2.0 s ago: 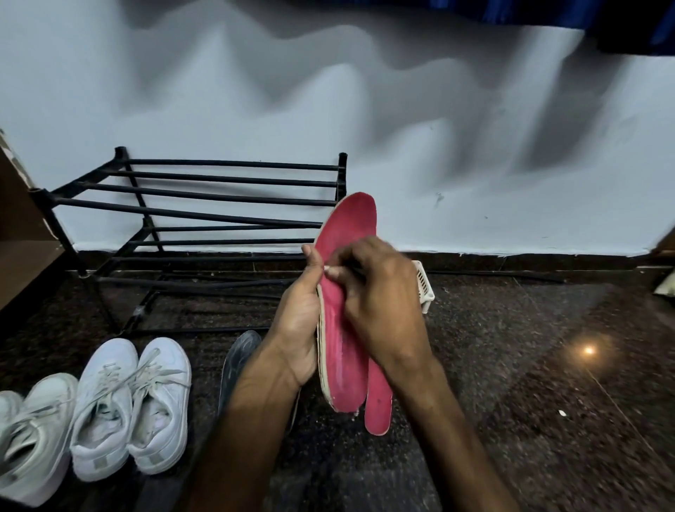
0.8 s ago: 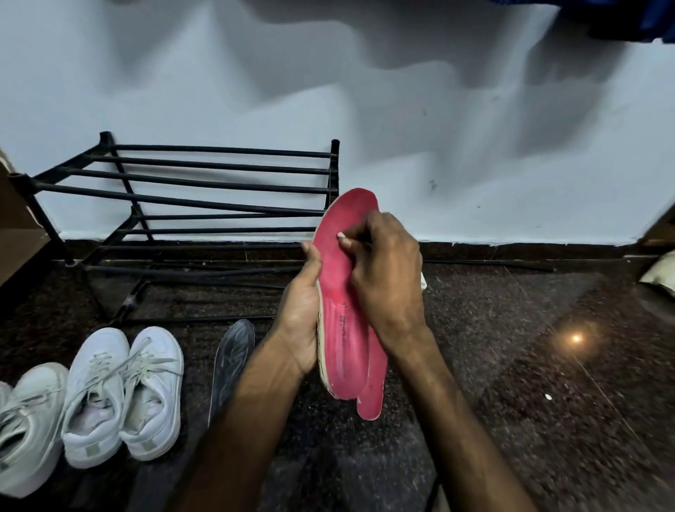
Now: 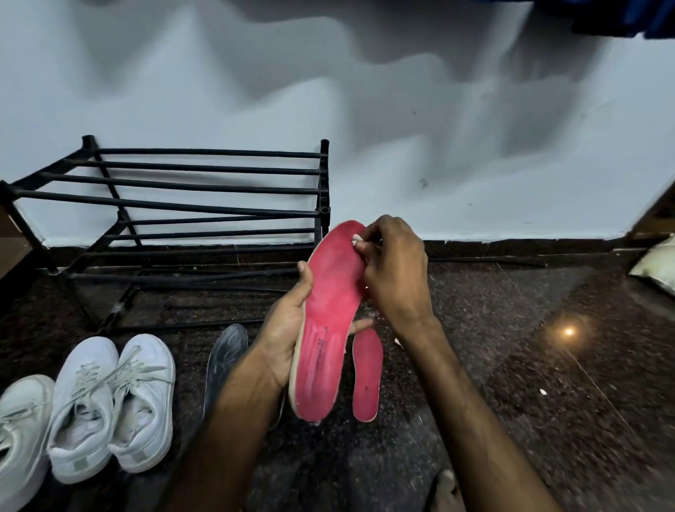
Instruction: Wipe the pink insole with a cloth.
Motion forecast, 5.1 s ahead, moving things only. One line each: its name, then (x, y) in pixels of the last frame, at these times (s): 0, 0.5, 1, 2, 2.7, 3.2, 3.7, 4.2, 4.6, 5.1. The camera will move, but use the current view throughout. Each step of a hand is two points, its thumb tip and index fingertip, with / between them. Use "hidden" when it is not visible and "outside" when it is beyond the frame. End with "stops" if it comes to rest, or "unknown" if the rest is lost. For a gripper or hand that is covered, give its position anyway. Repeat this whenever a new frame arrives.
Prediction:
pink insole: (329, 315) (316, 333) (295, 319) (291, 293) (279, 268) (269, 269) (304, 264) (312, 265) (306, 283) (316, 295)
small white cloth: (358, 240) (371, 276) (300, 335) (295, 307) (320, 311) (293, 321) (317, 275) (330, 301) (350, 294) (324, 296)
left hand: (308, 261)/(354, 274) (288, 286)/(348, 303) (268, 280)/(316, 297) (274, 275)/(323, 282) (257, 262)/(305, 260) (249, 261)/(298, 271) (289, 271)/(336, 269) (288, 267)/(339, 272) (287, 279)/(317, 270) (322, 295)/(336, 282)
right hand: (358, 240)/(362, 240) (370, 283)/(375, 266) (296, 341)/(289, 329) (293, 308)/(291, 298) (319, 311)/(318, 309) (291, 322)/(289, 320) (315, 277)/(318, 273) (330, 300)/(327, 299) (334, 288)/(348, 278) (327, 282)/(321, 262)

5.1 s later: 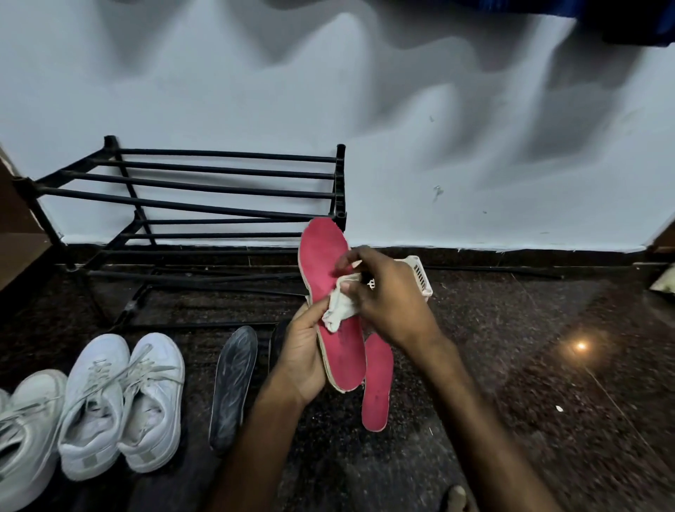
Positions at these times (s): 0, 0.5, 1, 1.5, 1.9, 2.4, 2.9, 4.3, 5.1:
pink insole: (331, 301) (326, 288) (342, 318) (350, 322) (347, 335) (355, 331) (325, 319) (338, 343) (342, 346)
small white cloth: (341, 302) (342, 297) (375, 303) (350, 262) (345, 308) (352, 259) (326, 358) (356, 312) (366, 298)
left hand: (338, 301)/(352, 287) (319, 283)/(354, 285) (343, 301)/(350, 294) (336, 287)/(368, 288) (325, 292)/(376, 301) (333, 286)/(384, 297) (296, 293)/(348, 299) (326, 305)/(346, 321) (336, 306)/(352, 319)
right hand: (344, 288)/(338, 267) (326, 315)/(339, 298) (393, 296)/(380, 291) (356, 274)/(350, 259) (351, 315)/(335, 301) (366, 277)/(346, 251) (331, 368)/(312, 350) (368, 335)/(359, 319) (384, 317)/(372, 301)

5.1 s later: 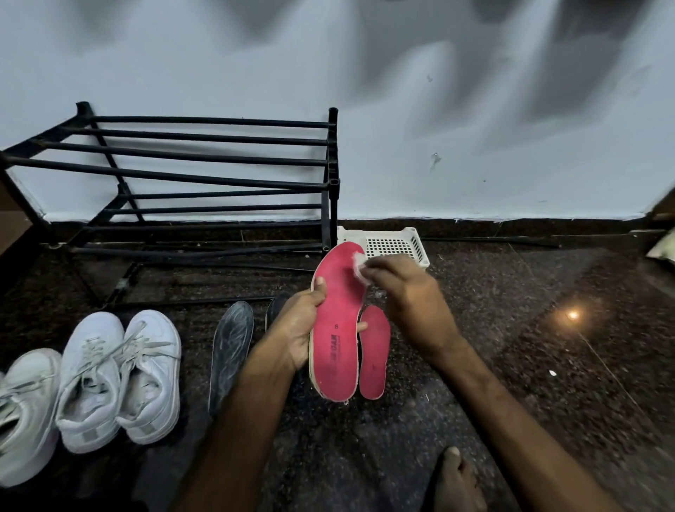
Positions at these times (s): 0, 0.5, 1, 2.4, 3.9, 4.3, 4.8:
pink insole: (337, 317) (341, 323) (339, 317) (335, 330) (321, 299) (337, 326) (336, 335)
small white cloth: (361, 267) (389, 261) hidden (370, 256) (313, 308) (345, 293) (370, 304)
left hand: (330, 276)/(348, 289) (339, 283)/(354, 301) (336, 276)/(354, 290) (347, 309)/(358, 305) (301, 274)/(351, 284) (335, 291)/(356, 299) (332, 310)/(344, 324)
right hand: (379, 286)/(367, 271) (411, 284)/(391, 260) (393, 291)/(388, 284) (381, 274)/(369, 255) (327, 329)/(319, 317) (358, 314)/(346, 293) (380, 306)/(356, 289)

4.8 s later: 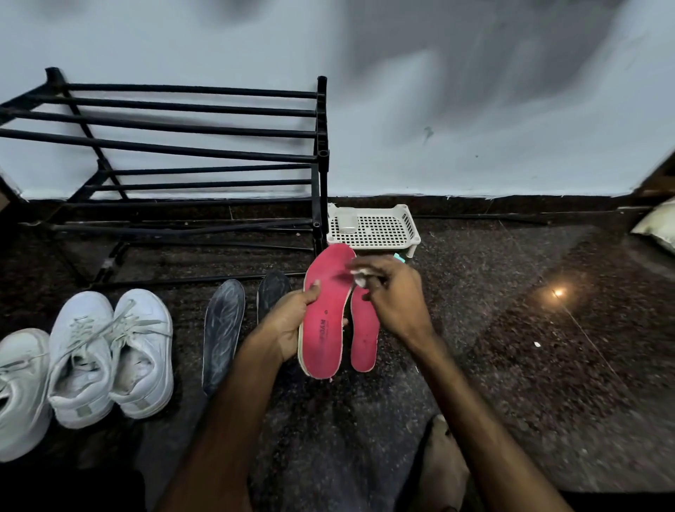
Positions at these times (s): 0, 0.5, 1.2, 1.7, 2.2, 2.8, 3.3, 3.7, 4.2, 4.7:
pink insole: (327, 308) (337, 292) (330, 284) (317, 279) (307, 287) (295, 283) (282, 274) (291, 278) (328, 292) (330, 293)
small white cloth: (361, 277) (366, 278) (332, 298) (362, 300) (350, 291) (333, 278) (340, 299) (352, 281) (343, 277) (355, 276)
left hand: (323, 284)/(335, 297) (336, 294)/(339, 280) (324, 288)/(329, 288) (311, 281)/(313, 277) (272, 260)/(340, 272) (267, 254)/(319, 265) (250, 251)/(302, 254) (279, 258)/(310, 251) (343, 306)/(349, 291) (348, 311)/(349, 287)
right hand: (370, 279)/(346, 262) (345, 287)/(350, 266) (346, 308)/(330, 297) (335, 292)/(342, 304) (321, 314)/(336, 327) (328, 290)/(322, 275) (334, 303)/(328, 291) (349, 276)/(344, 269) (341, 279)/(338, 271) (348, 270)/(347, 267)

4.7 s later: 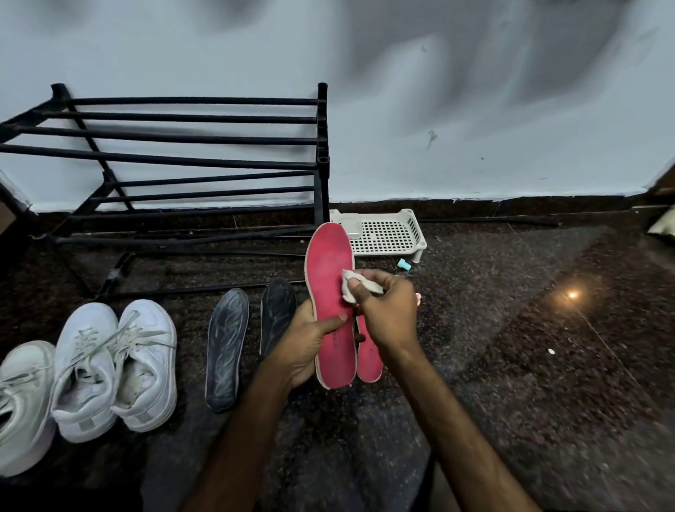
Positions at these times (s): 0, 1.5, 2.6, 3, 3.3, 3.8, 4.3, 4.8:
pink insole: (332, 303) (345, 324) (334, 330) (338, 332) (338, 343) (328, 361) (334, 370) (323, 365)
small white cloth: (358, 285) (316, 291) (337, 292) (376, 265) (362, 283) (387, 345) (363, 347) (357, 343)
left hand: (350, 321)/(352, 296) (337, 308)/(351, 302) (349, 342)/(352, 312) (354, 342)/(357, 315) (354, 351)/(360, 321) (331, 348)/(341, 354) (327, 341)/(339, 353) (317, 331)/(325, 333)
right hand: (350, 279)/(349, 276) (309, 285)/(308, 279) (348, 308)/(338, 293) (385, 280)/(377, 265) (369, 298)/(364, 289) (383, 345)/(383, 347) (346, 344)/(351, 348) (343, 338)/(345, 342)

